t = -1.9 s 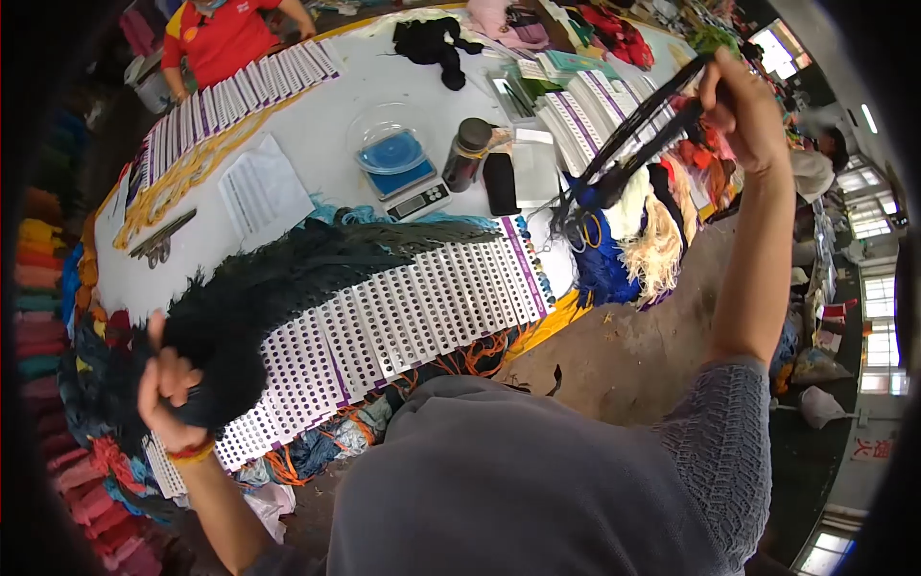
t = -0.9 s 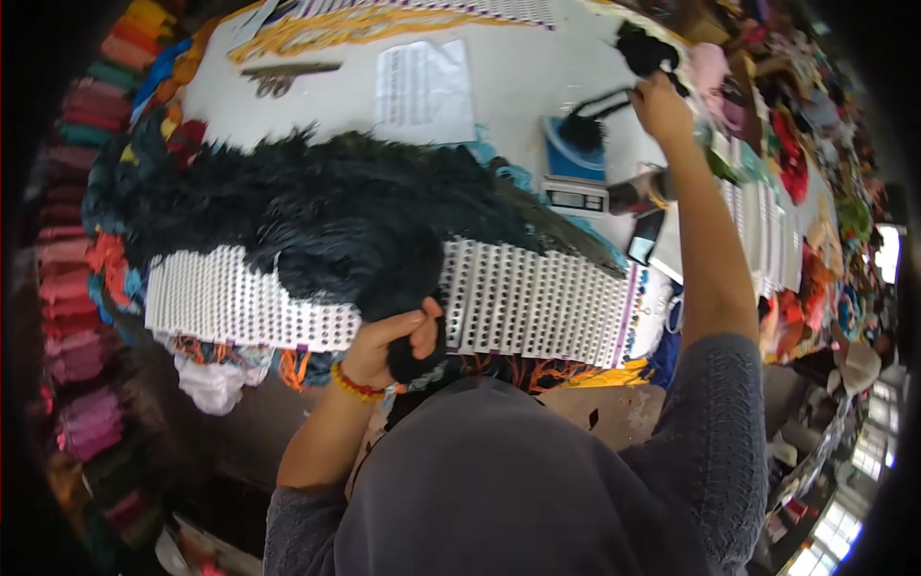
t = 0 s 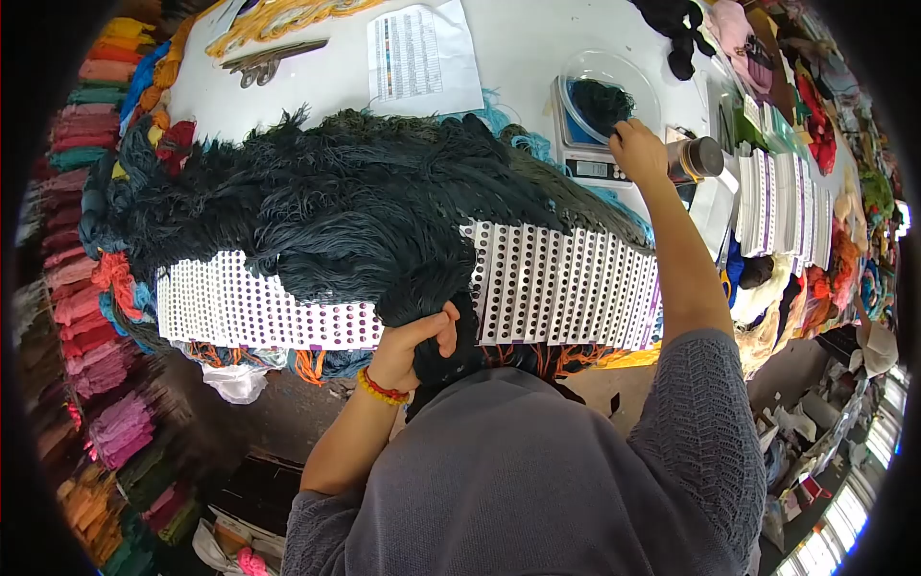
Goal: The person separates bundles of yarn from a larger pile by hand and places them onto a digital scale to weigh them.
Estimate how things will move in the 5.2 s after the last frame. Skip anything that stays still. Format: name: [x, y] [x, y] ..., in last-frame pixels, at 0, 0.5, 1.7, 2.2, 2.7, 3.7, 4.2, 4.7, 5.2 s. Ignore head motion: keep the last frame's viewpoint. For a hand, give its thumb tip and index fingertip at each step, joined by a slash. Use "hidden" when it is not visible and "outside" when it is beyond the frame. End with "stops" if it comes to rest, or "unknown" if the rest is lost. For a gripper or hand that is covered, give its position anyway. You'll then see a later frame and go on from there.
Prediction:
large dark green yarn hank: [396, 271] [405, 271] [432, 268] [428, 310] [439, 333] [433, 372] [222, 239] [174, 264] [344, 329]
small dark green yarn bundle: [600, 107] [609, 111] [612, 113] [605, 282] [603, 315] [592, 344] [723, 310] [784, 344] [812, 189]
left hand: [442, 316]/[452, 314] [455, 310]/[467, 309] [452, 325]/[491, 320] [523, 329]/[526, 333] [544, 346]/[543, 331] [449, 335]/[450, 367] [103, 234]/[104, 242] [70, 249]/[76, 251] [257, 338]/[354, 270]
right hand: [616, 135]/[620, 134] [624, 161]/[631, 141] [619, 159]/[625, 145] [561, 309]/[532, 326] [553, 337]/[529, 327] [646, 317]/[627, 325] [816, 319]/[809, 319] [856, 327]/[844, 327] unknown

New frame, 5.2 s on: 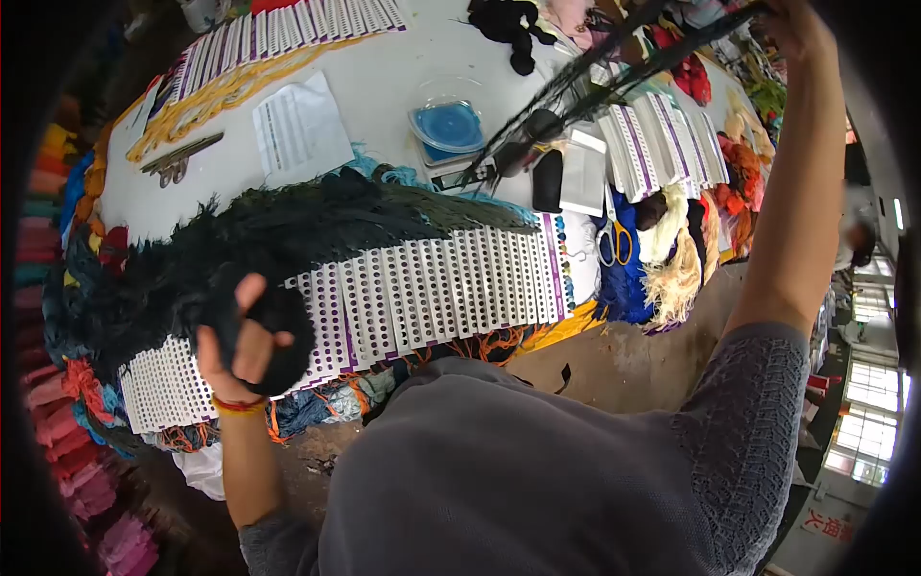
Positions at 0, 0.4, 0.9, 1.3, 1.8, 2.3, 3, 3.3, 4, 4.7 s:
large dark green yarn hank: [252, 320] [257, 304] [262, 301] [277, 298] [279, 292] [271, 300] [272, 311] [245, 297] [308, 313] [325, 330]
small dark green yarn bundle: [590, 86] [499, 54] [443, 120] [443, 121] [443, 121] [443, 121] [443, 121] [442, 121] [408, 235] [413, 273]
left hand: [194, 330]/[253, 279] [314, 344]/[328, 346] [292, 326]/[320, 305] [329, 319]/[328, 338] [283, 314]/[335, 293] [258, 311]/[323, 273] [277, 331]/[277, 356] [240, 321]/[248, 330] [339, 294]/[367, 265] [361, 314]/[395, 280]

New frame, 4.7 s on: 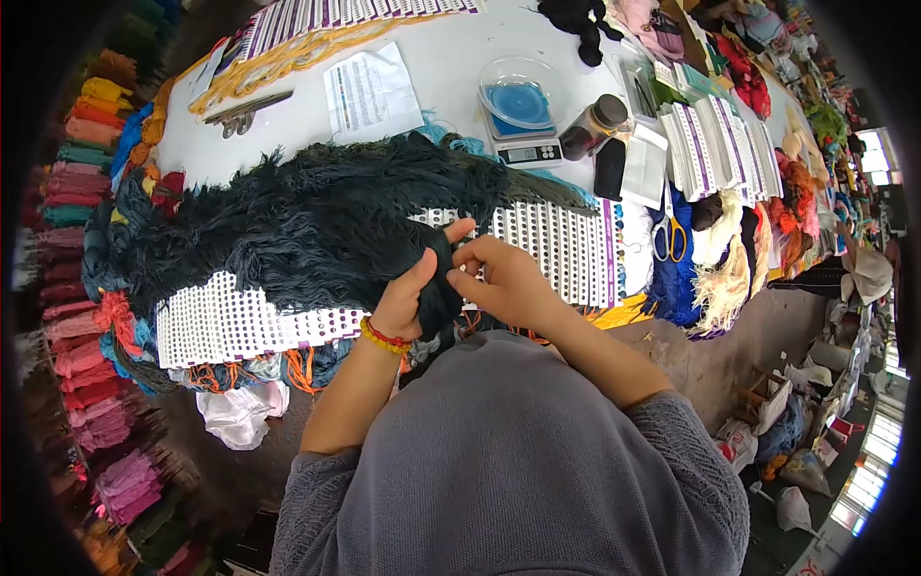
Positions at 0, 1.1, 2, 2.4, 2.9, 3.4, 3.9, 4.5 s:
large dark green yarn hank: [386, 259] [392, 245] [330, 253] [249, 264] [271, 239] [335, 229] [335, 224] [359, 239]
small dark green yarn bundle: [482, 213] [489, 213] [488, 225] [566, 222] [678, 176] [575, 46] [515, 89] [517, 98]
left hand: [426, 244]/[462, 222] [460, 257]/[474, 231] [244, 229]/[254, 247] [104, 260]/[109, 264] [233, 212]/[264, 187] [407, 253]/[422, 232] [362, 239]/[383, 227] [416, 232]/[438, 226]
right hand: [457, 278]/[463, 268] [478, 258]/[478, 260] [556, 206]/[553, 221] [691, 208]/[690, 218] [755, 129]/[749, 148] unknown

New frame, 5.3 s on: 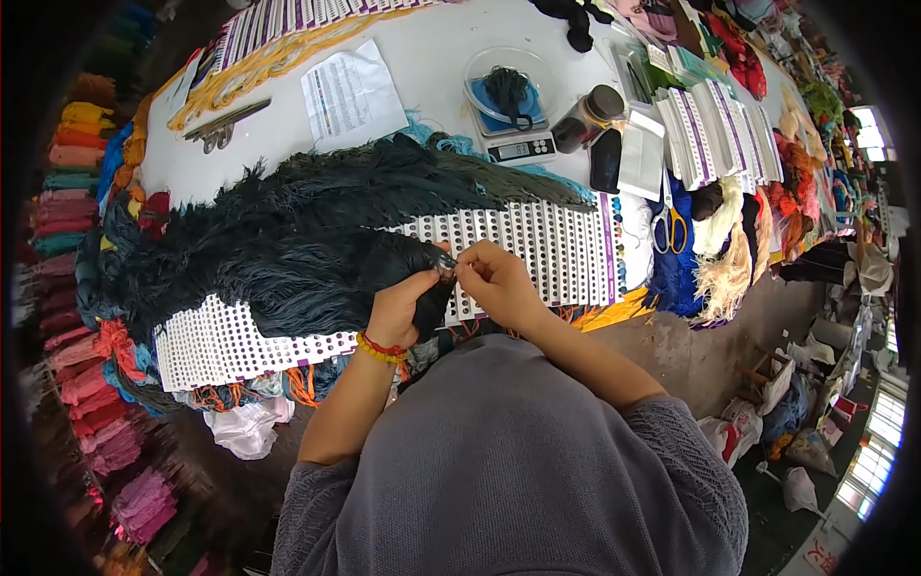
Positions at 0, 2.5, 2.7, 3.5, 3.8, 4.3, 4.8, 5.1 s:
large dark green yarn hank: [360, 284] [275, 279] [287, 274] [339, 256] [365, 252] [355, 256] [349, 245] [351, 256]
left hand: [437, 271]/[445, 249] [212, 259]/[222, 253] unknown

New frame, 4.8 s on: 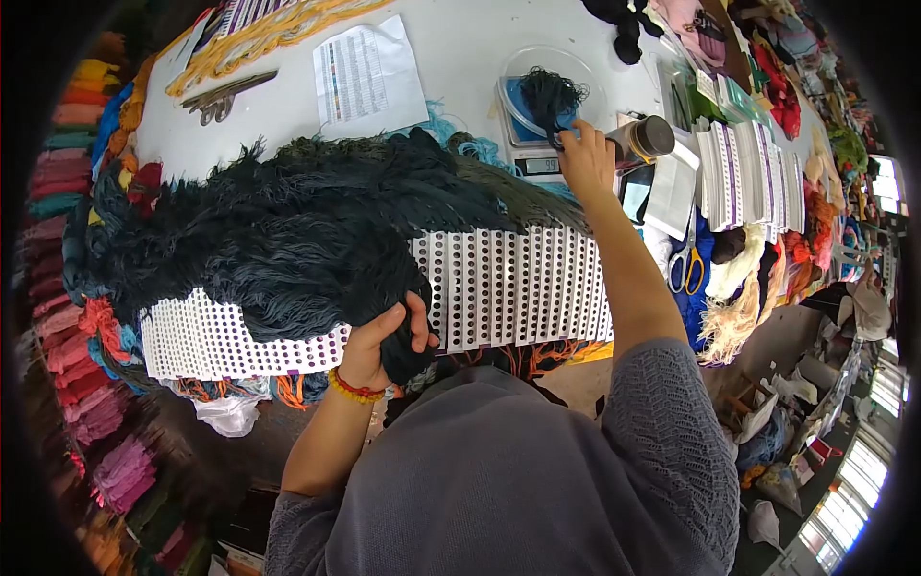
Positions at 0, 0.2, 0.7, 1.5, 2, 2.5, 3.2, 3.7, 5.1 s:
large dark green yarn hank: [353, 285] [355, 300] [377, 354] [364, 375] [360, 373] [344, 395] [357, 376] [371, 373] [373, 343]
small dark green yarn bundle: [548, 99] [551, 115] [520, 299] [519, 330] [508, 330] [541, 263] [515, 332] [519, 312] [512, 300]
left hand: [393, 304]/[415, 300] [389, 294]/[419, 290] [433, 331]/[476, 313] [456, 367]/[465, 355] [445, 368]/[455, 342] [372, 392]/[422, 343] [406, 350]/[449, 304] [450, 361]/[490, 318] [457, 351]/[468, 307]
right hand: [565, 151]/[567, 136] [538, 209]/[542, 205] [480, 352]/[475, 339] [480, 378]/[482, 379] [480, 362]/[482, 372] [572, 266]/[588, 259] [483, 386]/[484, 364] [467, 372]/[477, 356] [475, 349]/[480, 346]

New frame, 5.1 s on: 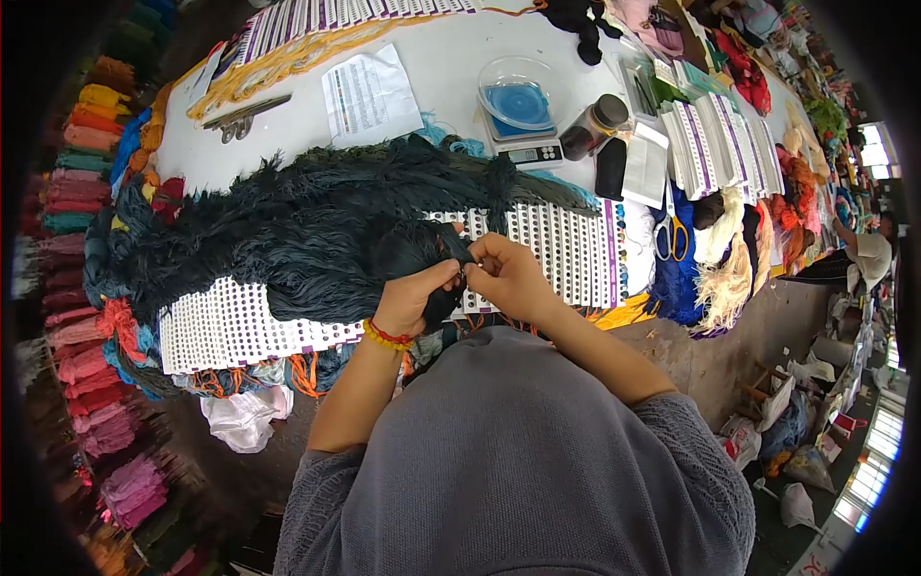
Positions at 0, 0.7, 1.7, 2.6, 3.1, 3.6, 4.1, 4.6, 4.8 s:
large dark green yarn hank: [381, 264] [366, 258] [236, 275] [329, 233] [315, 235] [352, 248] [371, 251] [365, 254] [364, 254]
small dark green yarn bundle: [492, 219] [469, 251] [589, 215] [633, 64] [537, 56] [510, 98] stops
left hand: [451, 264]/[458, 233] [412, 277]/[411, 292] [93, 269]/[101, 278] [366, 233]/[394, 227] [343, 239]/[358, 255] [399, 247]/[406, 259] [441, 233]/[460, 229] [430, 228]/[449, 229] [434, 233]/[443, 223]
right hand: [467, 270]/[472, 269] [493, 228]/[497, 247] [713, 199]/[714, 207] unknown

